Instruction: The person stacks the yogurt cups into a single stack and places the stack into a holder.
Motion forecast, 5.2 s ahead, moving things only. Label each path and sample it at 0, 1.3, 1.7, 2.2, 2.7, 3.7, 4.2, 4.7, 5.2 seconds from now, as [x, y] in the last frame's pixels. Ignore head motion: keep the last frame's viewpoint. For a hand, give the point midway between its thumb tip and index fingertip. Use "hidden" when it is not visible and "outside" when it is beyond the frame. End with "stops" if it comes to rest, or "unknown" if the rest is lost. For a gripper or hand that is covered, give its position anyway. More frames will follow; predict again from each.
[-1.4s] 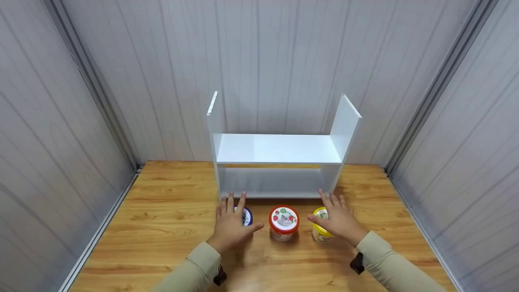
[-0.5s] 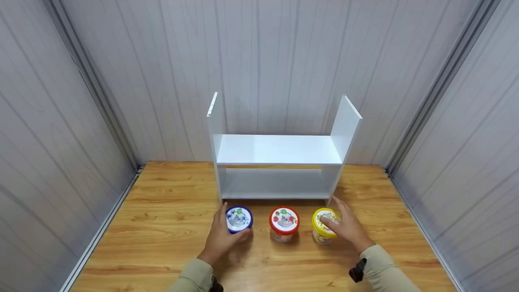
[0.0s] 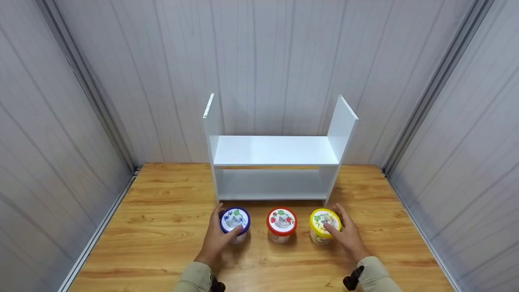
yogurt cup with yellow lid: [324, 226] [324, 226] [324, 226] [324, 226] [325, 226] [325, 226] [320, 214] [313, 203] [297, 196]
right hand: [328, 212] [328, 224] [328, 224] [328, 224] [327, 223] [328, 223] [324, 210] [317, 199] [300, 193]

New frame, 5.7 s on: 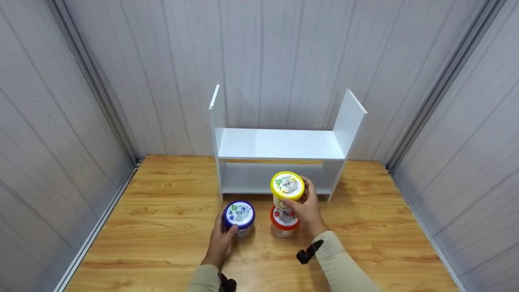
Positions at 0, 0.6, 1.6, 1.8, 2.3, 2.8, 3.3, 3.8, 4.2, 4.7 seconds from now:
yogurt cup with yellow lid: [287, 191] [274, 193] [255, 196] [254, 197] [247, 200] [243, 202] stops
right hand: [289, 186] [276, 189] [257, 193] [255, 194] [249, 196] [245, 198] [243, 198] [243, 198] [243, 198] [251, 197]

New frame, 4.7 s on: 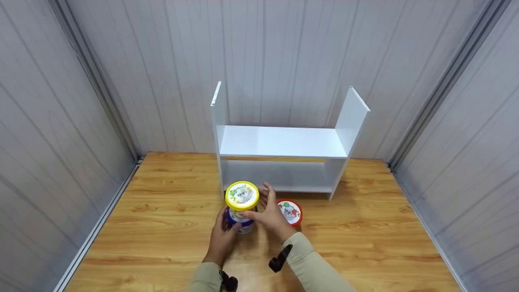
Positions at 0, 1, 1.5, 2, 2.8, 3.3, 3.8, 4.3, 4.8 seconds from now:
yogurt cup with red lid: [288, 216] [288, 216] [286, 217] [288, 216] [287, 215] [287, 216] [287, 215] [287, 207] [287, 199]
right hand: [252, 195] [282, 199] [282, 209] [287, 210] [291, 210] [287, 214] [287, 211] [288, 202] [288, 194]

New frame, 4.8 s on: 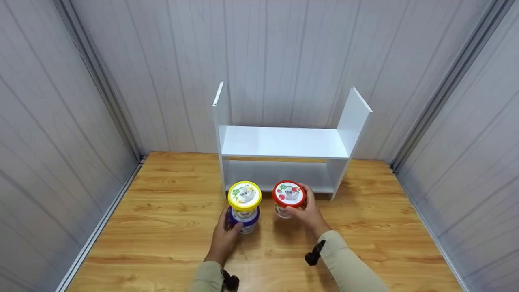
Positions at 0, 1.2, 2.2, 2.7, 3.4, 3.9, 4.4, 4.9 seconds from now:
yogurt cup with red lid: [289, 199] [282, 187] [277, 178] [269, 177] [260, 177] [253, 179] [249, 180] [246, 181]
right hand: [290, 194] [286, 183] [279, 173] [273, 170] [263, 169] [258, 171] [253, 173] [250, 174]

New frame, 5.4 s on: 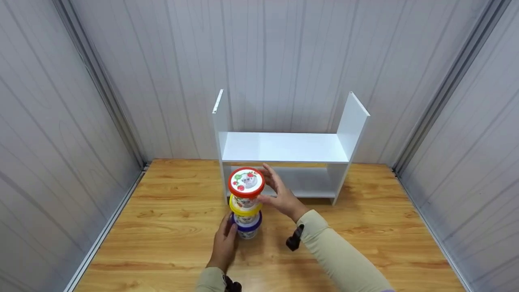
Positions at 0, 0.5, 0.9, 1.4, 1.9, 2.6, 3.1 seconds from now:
right hand: [258, 178] [294, 172] [321, 172] [344, 166] [348, 160] [343, 154] [343, 154]

